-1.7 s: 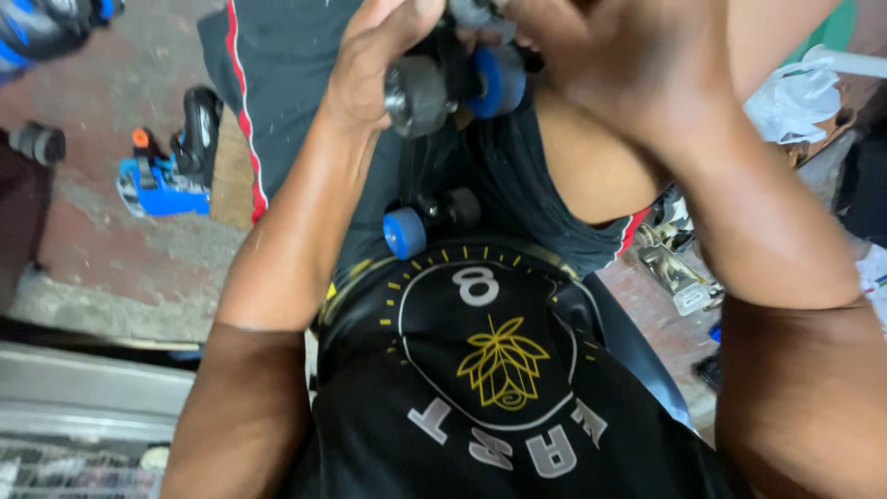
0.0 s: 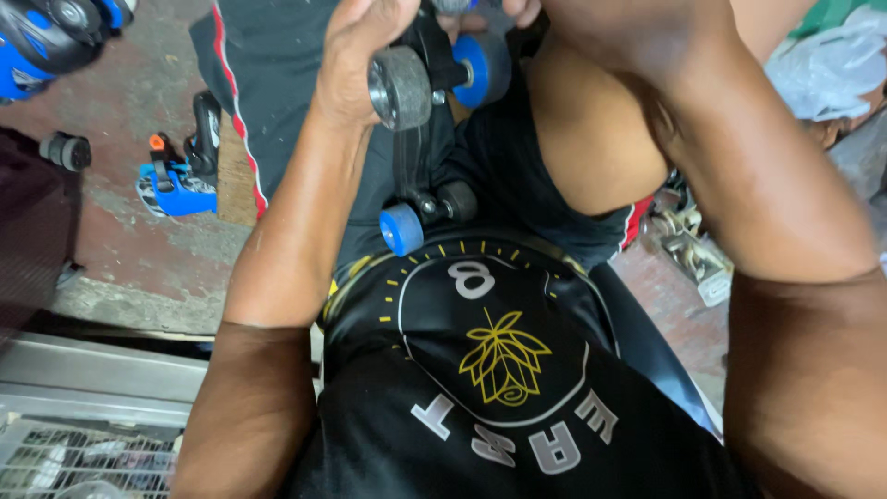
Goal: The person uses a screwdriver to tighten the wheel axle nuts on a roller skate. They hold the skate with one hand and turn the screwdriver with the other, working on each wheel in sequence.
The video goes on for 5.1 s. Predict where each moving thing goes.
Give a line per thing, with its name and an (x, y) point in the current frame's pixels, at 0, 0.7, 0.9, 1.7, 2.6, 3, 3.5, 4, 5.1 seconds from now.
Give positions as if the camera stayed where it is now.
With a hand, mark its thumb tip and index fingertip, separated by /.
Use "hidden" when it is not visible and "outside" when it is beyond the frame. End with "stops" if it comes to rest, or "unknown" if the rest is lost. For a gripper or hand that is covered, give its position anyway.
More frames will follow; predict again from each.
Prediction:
roller skate chassis with blue and gray wheels: (427, 118) (405, 140) (408, 141) (424, 153) (443, 137) (437, 126) (434, 116) (438, 118) (441, 114)
screwdriver with black and yellow handle: hidden (765, 103) (773, 143) (748, 224) (767, 68) (723, 125) (767, 97) (685, 177) (698, 201)
left hand: outside (359, 45)/(433, 21) (353, 37)/(426, 38) (399, 64)/(459, 59) (437, 28)/(481, 24) (425, 2)/outside outside/(467, 0) outside outside

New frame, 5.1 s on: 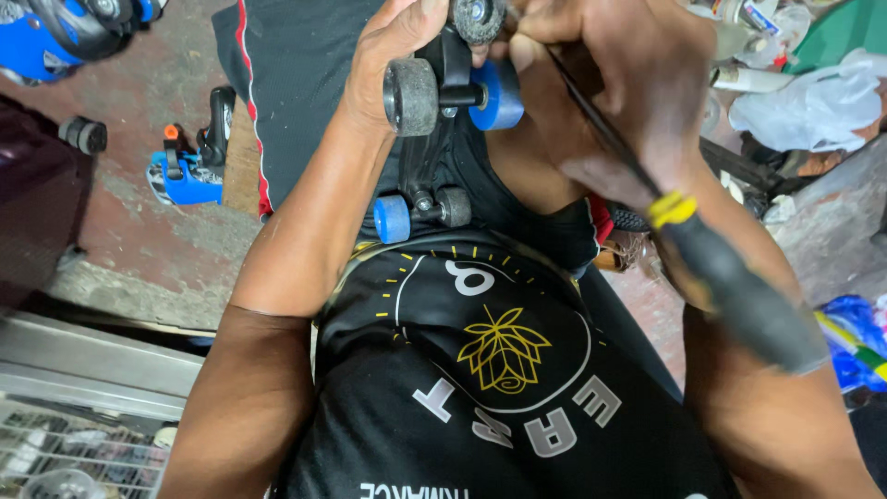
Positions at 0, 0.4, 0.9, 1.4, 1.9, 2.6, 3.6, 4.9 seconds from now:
roller skate chassis with blue and gray wheels: (438, 116) (440, 118) (444, 121) (447, 116) (442, 100) (435, 108) (436, 123) (446, 100)
screwdriver with black and yellow handle: (668, 205) (717, 123) (728, 59) hidden hidden outside (590, 55) (788, 217)
left hand: outside/(473, 11) (429, 0)/(472, 26) (439, 12)/(479, 25) (442, 7)/(478, 5) outside outside (410, 12)/(484, 13) outside
right hand: (542, 51)/(534, 58) (531, 44)/(521, 48) (535, 50)/(537, 62) (530, 70)/(542, 75) (594, 58)/(617, 67) outside/(773, 19) (817, 168)/(782, 146) (729, 237)/(666, 165)

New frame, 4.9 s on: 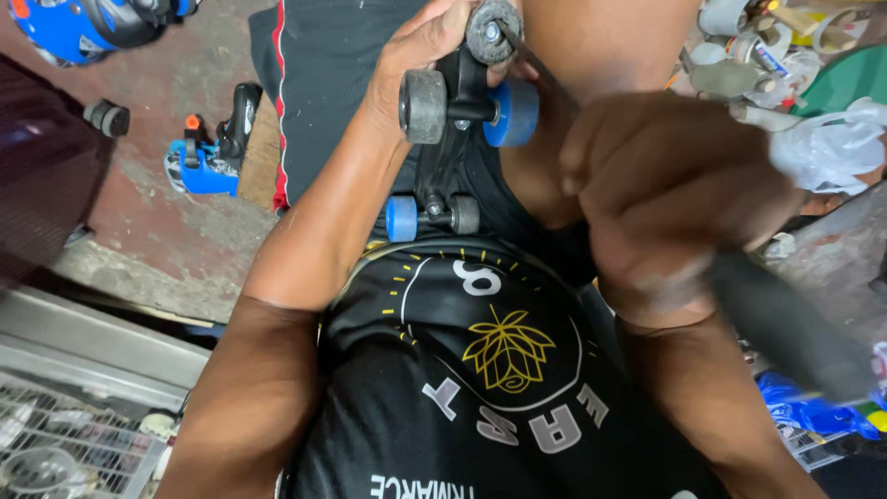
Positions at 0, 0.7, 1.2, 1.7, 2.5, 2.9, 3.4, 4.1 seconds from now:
screwdriver with black and yellow handle: (721, 270) (826, 208) (547, 13) (628, 29) (818, 66) (722, 140) (733, 110) (719, 169)
left hand: (451, 10)/(509, 16) (447, 12)/(501, 20) (448, 10)/(495, 17) (449, 14)/(496, 9) (468, 18)/(511, 18) (471, 16)/(512, 28) (468, 27)/(506, 28) (480, 35)/(512, 37)
right hand: (666, 283)/(635, 213) (783, 234)/(676, 162) (842, 79)/(733, 72) (683, 38)/(628, 63) (824, 129)/(674, 117) (743, 152)/(636, 142) (738, 65)/(638, 109) (763, 91)/(655, 135)

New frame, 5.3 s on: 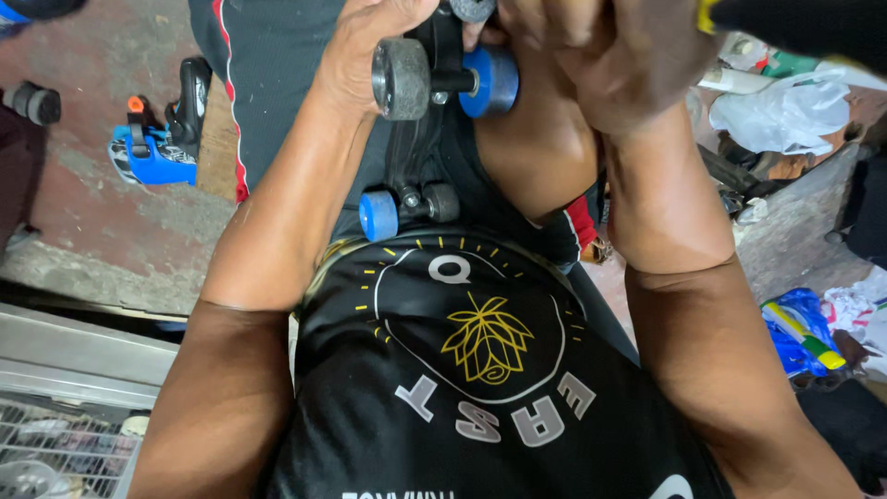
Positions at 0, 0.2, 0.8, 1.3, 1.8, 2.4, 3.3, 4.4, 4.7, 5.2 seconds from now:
roller skate chassis with blue and gray wheels: (427, 108) (429, 108) (427, 107) (426, 103) (430, 110) (423, 102) (428, 102) (410, 107) (414, 109) (407, 107)
screwdriver with black and yellow handle: (721, 14) (704, 7) (674, 133) (759, 55) (772, 112) (791, 202) outside (569, 60) (544, 81) outside
left hand: outside/(459, 10) outside/(462, 7) outside outside outside/(457, 4) outside outside outside outside outside
right hand: outside/(580, 16) outside/(574, 18) (710, 43)/(589, 90) (651, 12)/(620, 27) unknown

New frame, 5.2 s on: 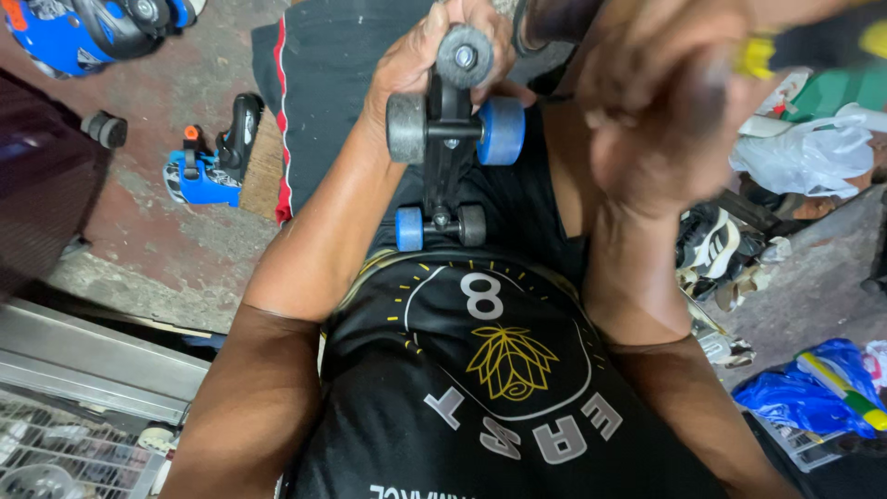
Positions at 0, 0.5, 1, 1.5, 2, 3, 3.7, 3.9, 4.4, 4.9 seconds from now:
roller skate chassis with blue and gray wheels: (449, 144) (446, 140) (461, 146) (477, 137) (480, 143) (488, 147) (534, 168) (547, 171) (547, 162) (482, 142)
screwdriver with black and yellow handle: (755, 55) (809, 179) (798, 193) (756, 153) (785, 70) (571, 31) (700, 50) (712, 37) (686, 46) outside
left hand: (425, 15)/(480, 48) (417, 15)/(481, 50) (453, 26)/(502, 60) (482, 17)/(525, 16) (491, 40)/(528, 31) (514, 30)/(553, 13) (570, 70)/(567, 50) (582, 73)/(581, 46) (566, 62)/(566, 39) (534, 12)/(573, 35)
right hand: (738, 79)/(661, 96) (835, 205)/(680, 198) (820, 231)/(669, 210) (768, 123)/(636, 148) (749, 24)/(681, 74) (539, 75)/(576, 51) (620, 94)/(648, 53) (627, 98)/(658, 47) (614, 93)/(654, 57) outside

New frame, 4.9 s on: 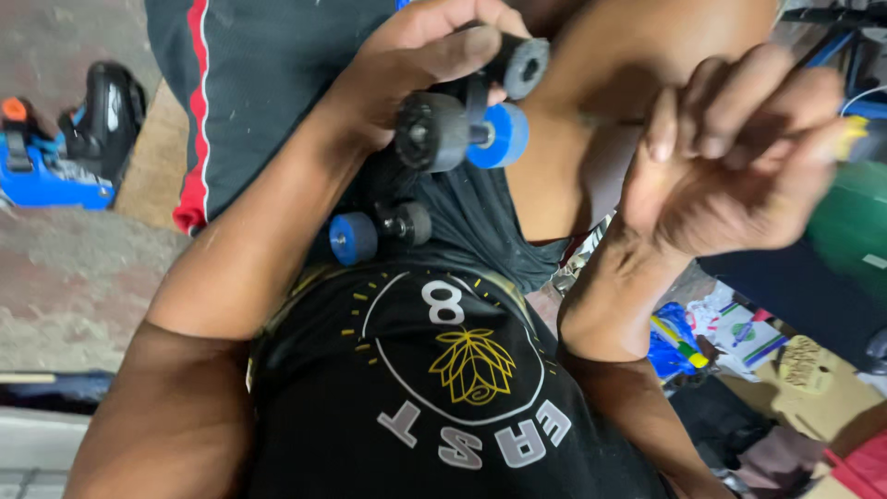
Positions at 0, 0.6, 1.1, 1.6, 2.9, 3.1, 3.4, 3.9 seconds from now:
roller skate chassis with blue and gray wheels: (437, 152) (427, 146) (420, 136) (429, 131) stops
screwdriver with black and yellow handle: (848, 139) (851, 143) (824, 119) (760, 126) (741, 145) (736, 131) (728, 133) (720, 116)
left hand: (496, 41)/(518, 63) (462, 9)/(508, 26) outside/(486, 31) outside/(500, 35) outside/(502, 40) outside/(514, 20) outside/(512, 40) outside/(507, 32)
right hand: (805, 142)/(756, 147) outside/(713, 176) (793, 162)/(675, 144) (706, 161)/(640, 137) (703, 172)/(631, 159) (698, 159)/(634, 146) (682, 158)/(632, 142) (712, 20)/(606, 90)

